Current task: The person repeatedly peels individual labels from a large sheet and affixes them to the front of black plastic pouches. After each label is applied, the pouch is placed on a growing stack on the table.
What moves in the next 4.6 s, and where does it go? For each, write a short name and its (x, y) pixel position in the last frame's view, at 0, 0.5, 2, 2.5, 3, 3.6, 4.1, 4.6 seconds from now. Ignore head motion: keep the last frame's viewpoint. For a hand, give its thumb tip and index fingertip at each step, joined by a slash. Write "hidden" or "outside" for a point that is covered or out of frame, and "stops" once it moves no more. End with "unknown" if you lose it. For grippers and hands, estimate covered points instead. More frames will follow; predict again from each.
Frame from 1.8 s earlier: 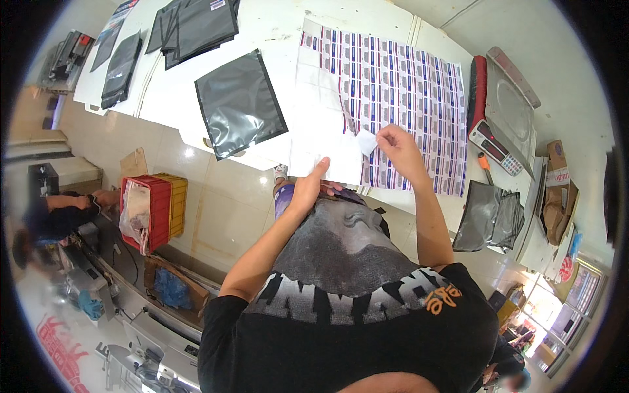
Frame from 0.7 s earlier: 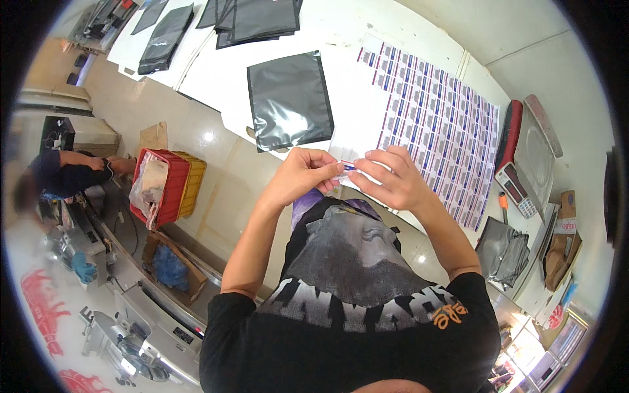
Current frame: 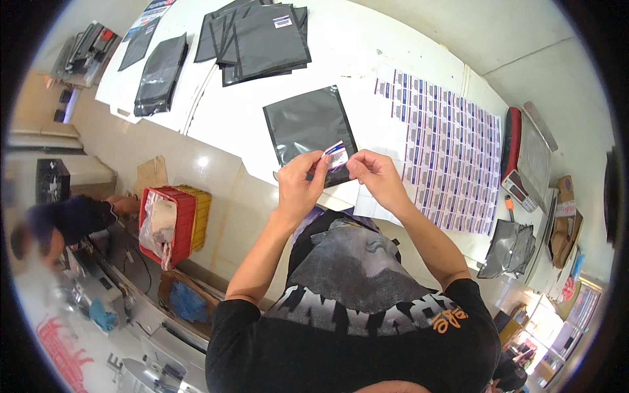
small printed label: (335, 155) (325, 119) (327, 115) (332, 116) (327, 114) stops
left hand: (328, 158)/(325, 156) (320, 120)/(316, 120) (319, 111)/(316, 96) (328, 121)/(334, 108) (326, 123)/(323, 108) (324, 125)/(318, 110) (321, 133)/(320, 117) (315, 131)/(311, 108)
right hand: (346, 166)/(347, 170) (338, 126)/(336, 132) (338, 122)/(347, 130) (333, 144)/(339, 123) (330, 143)/(339, 121) (332, 144)/(340, 125) (334, 147)/(329, 130) (335, 148)/(334, 128)

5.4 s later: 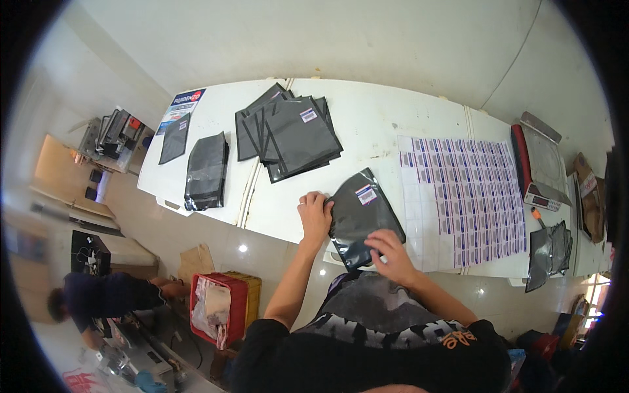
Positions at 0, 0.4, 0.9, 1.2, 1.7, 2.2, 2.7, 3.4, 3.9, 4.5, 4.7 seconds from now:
black plastic pouch: (365, 218) (303, 139) stops
black plastic pouch: hidden hidden (212, 169) (210, 169) (210, 190) (335, 209) (361, 231) (359, 236) stops
small printed label: (366, 195) (306, 115) (304, 121) stops
left hand: (331, 202)/(324, 197) (273, 118)/(261, 112) (211, 190)/(208, 183) (212, 189)/(208, 186) (226, 207)/(223, 207) (358, 250)/(356, 247) (365, 258)/(358, 260) (413, 266)/(417, 270) (430, 272)/(433, 275) (439, 258)/(441, 262) (441, 258)/(443, 264)
right hand: (374, 254)/(367, 244) (356, 258)/(348, 252) (357, 258)/(353, 255) (359, 260)/(355, 259) (357, 261)/(352, 259) (370, 288)/(363, 288) (408, 294)/(403, 291) (474, 249)/(472, 245) (450, 267)/(451, 252) (451, 263)/(454, 259) (453, 262)/(456, 258)

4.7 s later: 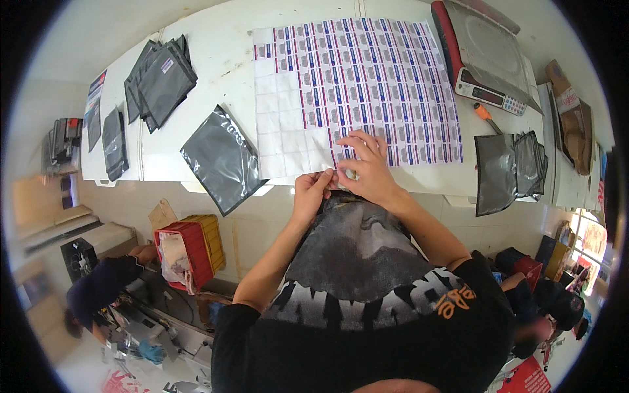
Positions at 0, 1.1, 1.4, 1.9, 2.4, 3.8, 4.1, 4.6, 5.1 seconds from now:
small printed label: hidden hidden (341, 161) (341, 161) (341, 164) (353, 158) (387, 119) (323, 159) (292, 171)
left hand: (329, 169)/(336, 176) (334, 170)/(334, 184) (332, 172)/(337, 179) (336, 167)/(340, 180) (338, 168)/(338, 184) (337, 169)/(343, 175) (333, 167)/(343, 176) (305, 159)/(318, 162) (279, 164)/(285, 161)
right hand: (343, 173)/(345, 168) (340, 171)/(343, 170) (352, 163)/(354, 162) (345, 169)/(348, 169) (344, 169)/(349, 168) (367, 149)/(370, 150) (396, 122)/(398, 124) (347, 168)/(332, 161) (318, 189)/(306, 180)

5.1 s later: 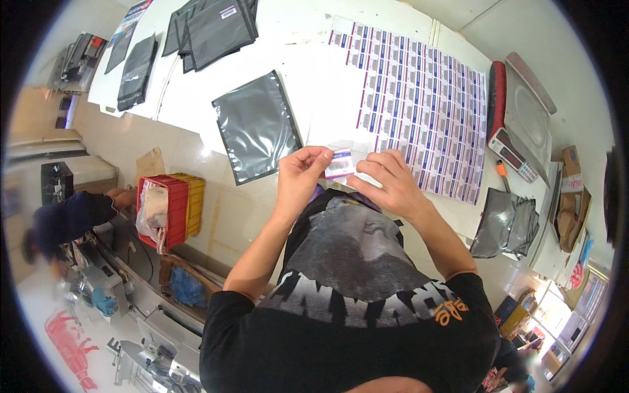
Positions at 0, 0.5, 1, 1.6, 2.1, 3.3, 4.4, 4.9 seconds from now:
black plastic pouch: (257, 127) (257, 127) (257, 127) (257, 127) (257, 127) (267, 128) (269, 128) (218, 26)
small printed label: (339, 163) (298, 148) (283, 102) (282, 103) (278, 103) (279, 103) (276, 100) (226, 5)
left hand: (327, 152)/(331, 151) (285, 143)/(286, 139) (272, 99)/(270, 98) (273, 98)/(270, 97) (264, 95)/(262, 87) (269, 113)/(266, 97) (240, 99)/(240, 93) (204, 9)/outside
right hand: (359, 189)/(353, 177) (305, 151)/(307, 153) (288, 103)/(292, 112) (287, 104)/(292, 114) (287, 106)/(295, 105) (292, 102)/(287, 81) (301, 104)/(303, 75) (268, 142)/(258, 133)

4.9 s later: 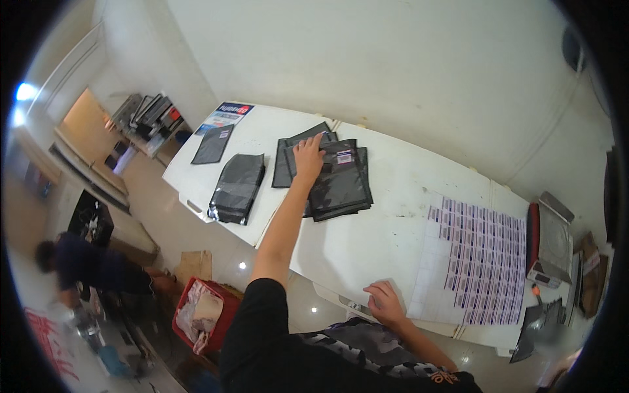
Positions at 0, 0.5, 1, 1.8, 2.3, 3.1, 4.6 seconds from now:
black plastic pouch: hidden (241, 185) (246, 182) (327, 255) (364, 273) stops
large sheet of labels: (472, 261) (472, 261) (472, 261) (472, 261) (472, 261) (472, 261) (461, 270)
left hand: (322, 152)/(321, 137) (236, 203)/(234, 198) (235, 198)/(233, 198) (355, 271)/(352, 267) (361, 323)/(366, 311) (394, 319)/(385, 318) (438, 320)/(435, 316)
right hand: (371, 297)/(367, 290) (363, 307)/(361, 304) (368, 309)/(365, 306) (373, 303)/(370, 299) (446, 371)/(438, 369) (527, 303)/(525, 304) (450, 317)/(450, 310)

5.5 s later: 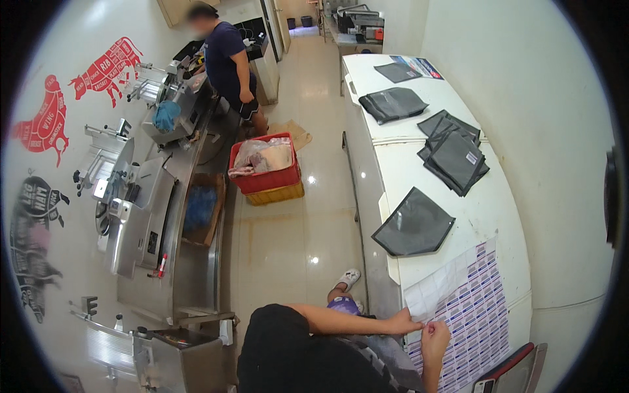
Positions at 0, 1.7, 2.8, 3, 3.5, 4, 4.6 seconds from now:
small printed label: hidden hidden hidden (434, 323) (433, 322) (441, 330) (472, 329)
large sheet of labels: (460, 319) (469, 311) (472, 314) (471, 314) (475, 312) (480, 309) (481, 313)
left hand: (423, 325)/(427, 306) (427, 318)/(428, 312) (427, 320)/(430, 313) (425, 318)/(426, 313) (428, 318)/(427, 314) (430, 314)/(429, 308) (413, 326)/(394, 322)
right hand: (427, 327)/(429, 328) (443, 326)/(444, 324) (432, 323)/(433, 323) (435, 326)/(436, 325) (434, 320)/(433, 323) (447, 337)/(444, 341) (465, 342)/(469, 341)

